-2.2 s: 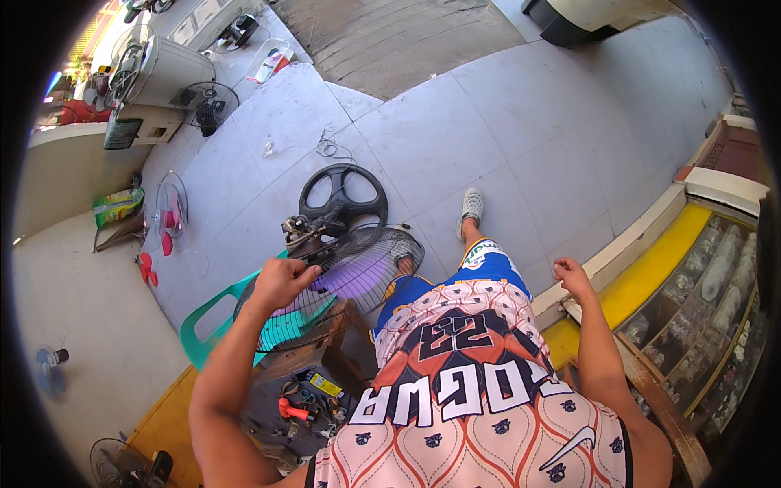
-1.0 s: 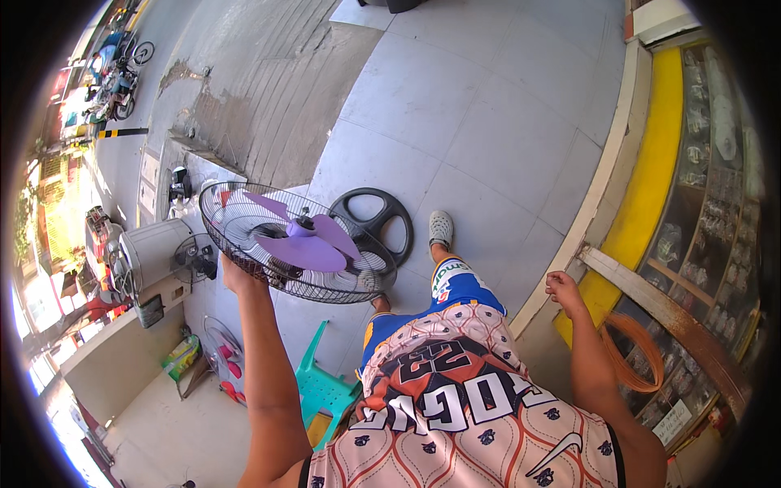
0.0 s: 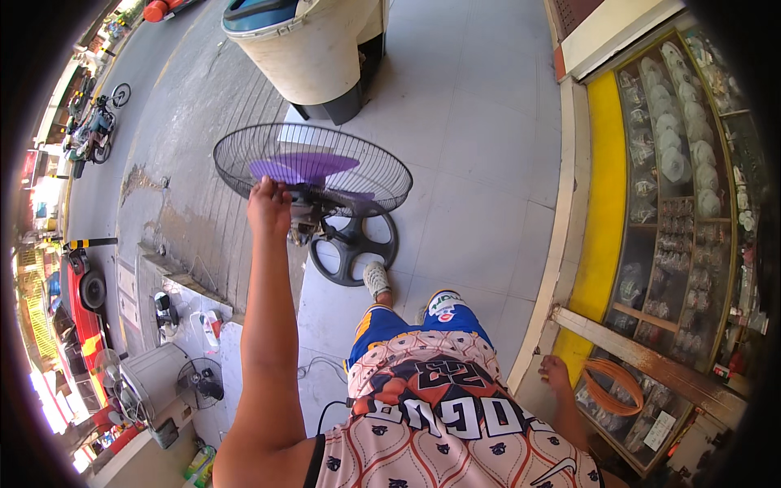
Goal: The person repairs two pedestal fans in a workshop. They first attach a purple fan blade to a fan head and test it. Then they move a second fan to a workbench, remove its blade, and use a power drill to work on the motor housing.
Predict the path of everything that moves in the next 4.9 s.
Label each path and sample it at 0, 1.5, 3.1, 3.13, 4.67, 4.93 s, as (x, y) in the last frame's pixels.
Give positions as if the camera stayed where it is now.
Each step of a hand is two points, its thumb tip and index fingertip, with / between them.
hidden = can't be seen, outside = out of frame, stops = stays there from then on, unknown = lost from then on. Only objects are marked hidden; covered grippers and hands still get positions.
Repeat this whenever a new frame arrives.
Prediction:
black pedestal fan with purple blade: (317, 195) (328, 67) outside stops
left hand: (263, 178)/(266, 180) (299, 49)/(300, 53) outside outside (314, 472)/(317, 469) outside
right hand: (544, 360)/(542, 360) (543, 230)/(543, 234) (319, 271)/(323, 264) (312, 279)/(316, 272) (192, 379)/(194, 372) (190, 389)/(192, 382)

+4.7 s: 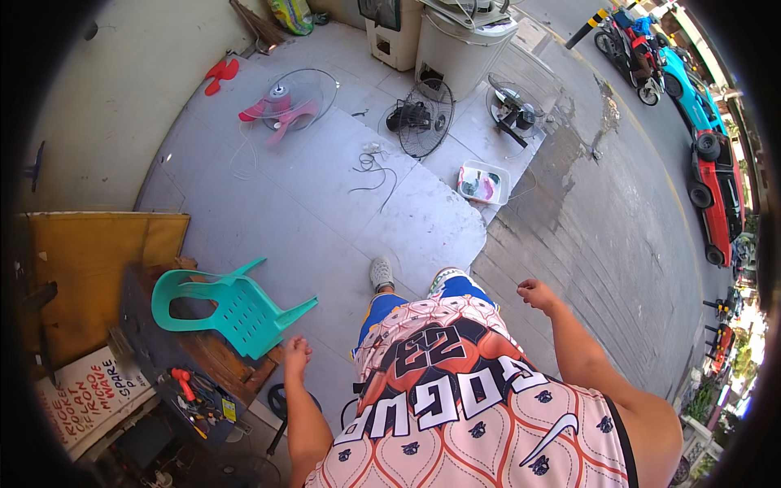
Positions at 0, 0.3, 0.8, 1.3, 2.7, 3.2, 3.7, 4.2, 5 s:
fan rear grille with motor and black control mount: (510, 116) (510, 116) (510, 116) (510, 116) (510, 116) (510, 116) (510, 116) (510, 116) (546, 129)
left hand: (315, 349)/(315, 346) (241, 284)/(242, 281) (308, 275)/(308, 276) (288, 182)/(288, 186) (360, 186)/(355, 190) (352, 156)/(351, 161) (373, 173)/(370, 178) (445, 93)/(437, 98) (467, 117)/(464, 121)
right hand: (518, 291)/(519, 291) (510, 273)/(510, 273) (513, 189)/(514, 191) (520, 172)/(521, 176) (605, 122)/(602, 121) (582, 197)/(582, 201) (540, 116)/(540, 117) (521, 111)/(519, 123) (572, 137)/(565, 138)

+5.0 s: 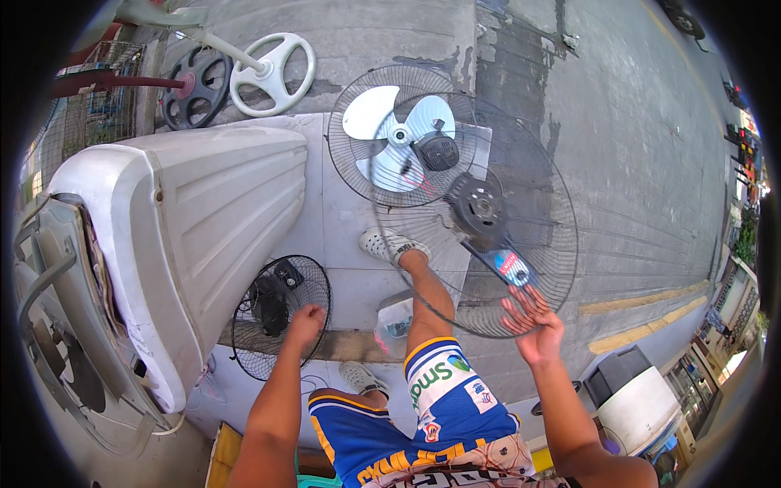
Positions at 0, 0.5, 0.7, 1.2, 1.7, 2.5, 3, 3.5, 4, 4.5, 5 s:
fan rear grille with motor and black control mount: (480, 217) (553, 294) (550, 310) (581, 267) hidden hidden outside outside (160, 429) (165, 404) (167, 425)
fan grille with pale blue blade and black motor cover: (400, 135) (400, 137) (403, 134) (678, 322) hidden outside outside outside outside outside (309, 441)
left hand: (324, 310)/(324, 309) (372, 189)/(369, 186) (375, 196)/(373, 187) (363, 426)/(359, 382) outside outside outside outside outside outside (275, 444)/(277, 443)
right hand: (540, 314)/(526, 283) (570, 340)/(562, 333) (568, 350)/(559, 343) (597, 293)/(585, 282) unknown

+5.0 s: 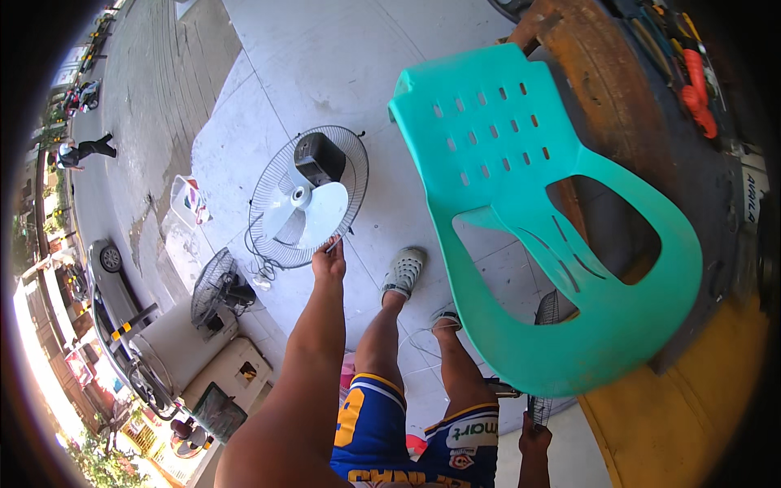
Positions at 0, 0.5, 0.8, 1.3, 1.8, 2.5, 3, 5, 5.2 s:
fan rear grille with motor and black control mount: (537, 396) (544, 312) (536, 363) (546, 382) (576, 367) (582, 406) (574, 399) (543, 432) (534, 429)
fan grille with pale blue blade and black motor cover: (304, 196) (292, 160) (292, 160) (292, 160) (292, 160) (292, 160) (292, 160) hidden hidden
green plastic chair: (531, 207) (531, 207) (541, 188) (390, 217) (332, 196) stops
orange cordless drill: (697, 98) (697, 98) (697, 98) (697, 98) (697, 98) (697, 98) (696, 81) (665, 15) (665, 15)
yellow-handled pliers: (671, 48) (671, 48) (671, 48) (671, 48) (671, 48) (703, 72) hidden hidden hidden
gray-handled long-nose pliers: (651, 58) (651, 58) (651, 58) (651, 58) (651, 58) (651, 58) (672, 56) (682, 61) hidden
left hand: (326, 243)/(329, 238) (390, 210)/(380, 199) (563, 356)/(595, 312) (293, 378)/(326, 373) (347, 309)/(350, 264) (666, 77)/(680, 100) (655, 44)/(677, 72) (713, 206)/(720, 209) (713, 210)/(714, 198)
right hand: (529, 412)/(527, 414) (547, 407)/(540, 403) (540, 415)/(534, 412) (544, 425)/(544, 424) (548, 419)/(549, 422) (563, 481)/(560, 481) (559, 475)/(554, 471) outside outside

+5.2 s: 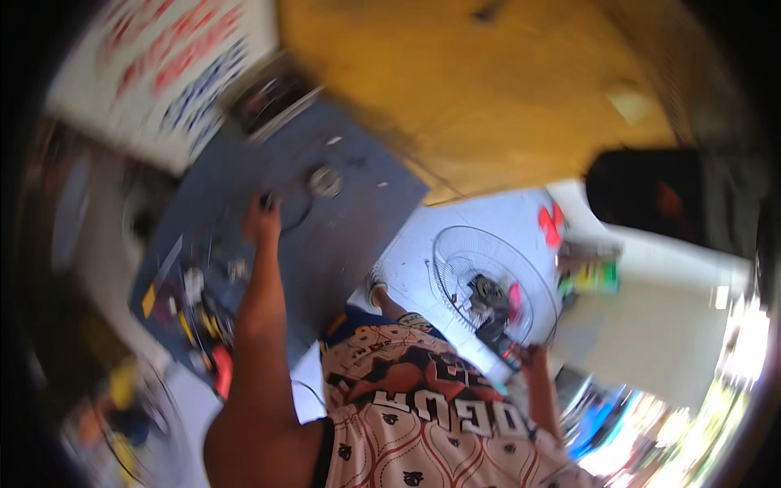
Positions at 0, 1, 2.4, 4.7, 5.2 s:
fan rear grille with motor and black control mount: (488, 299) (510, 324) (491, 311) (505, 341) (506, 338)
small dark metal part: (266, 201) (450, 241) hidden hidden hidden
left hand: (278, 200)/(264, 196) (462, 240)/(457, 242) (376, 240)/(368, 238) (641, 305)/(635, 300) (403, 267)/(396, 256)
right hand: (527, 343)/(523, 342) (507, 353)/(507, 354) (494, 335)/(502, 335) (499, 369)/(502, 371) (503, 362)/(501, 366)

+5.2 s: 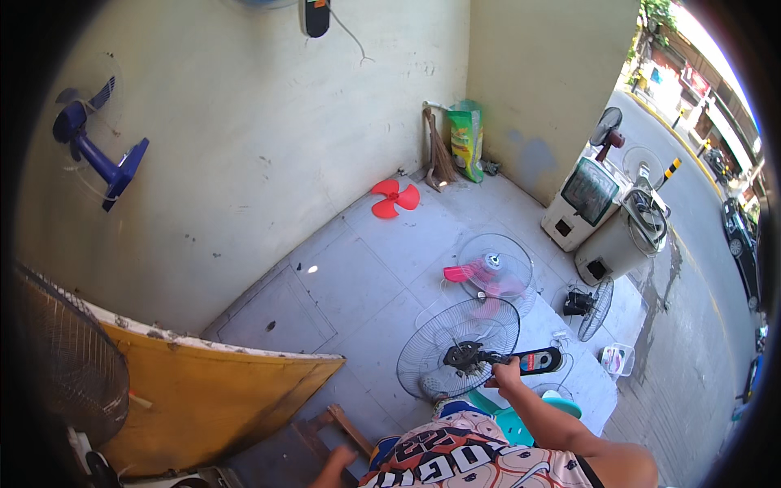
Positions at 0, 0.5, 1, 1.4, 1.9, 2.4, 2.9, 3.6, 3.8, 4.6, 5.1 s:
fan rear grille with motor and black control mount: (467, 356) (416, 393) (362, 436) (404, 446) (416, 448) (365, 452) (392, 396) (415, 367) (403, 373) (435, 331) (447, 343)
curved black strip: outside outside outside outside (317, 465) outside hidden hidden hidden hidden hidden
left hand: (360, 448)/(353, 447) outside outside outside (331, 479)/(326, 474) outside outside outside outside outside outside
right hand: (493, 369)/(506, 359) (461, 390)/(464, 375) (419, 431)/(418, 417) (461, 448)/(464, 432) (485, 481)/(493, 444) (407, 450)/(405, 433) (416, 378)/(420, 372) (440, 335)/(439, 337) (429, 340)/(429, 340) (471, 295)/(473, 296) (490, 309)/(492, 314)

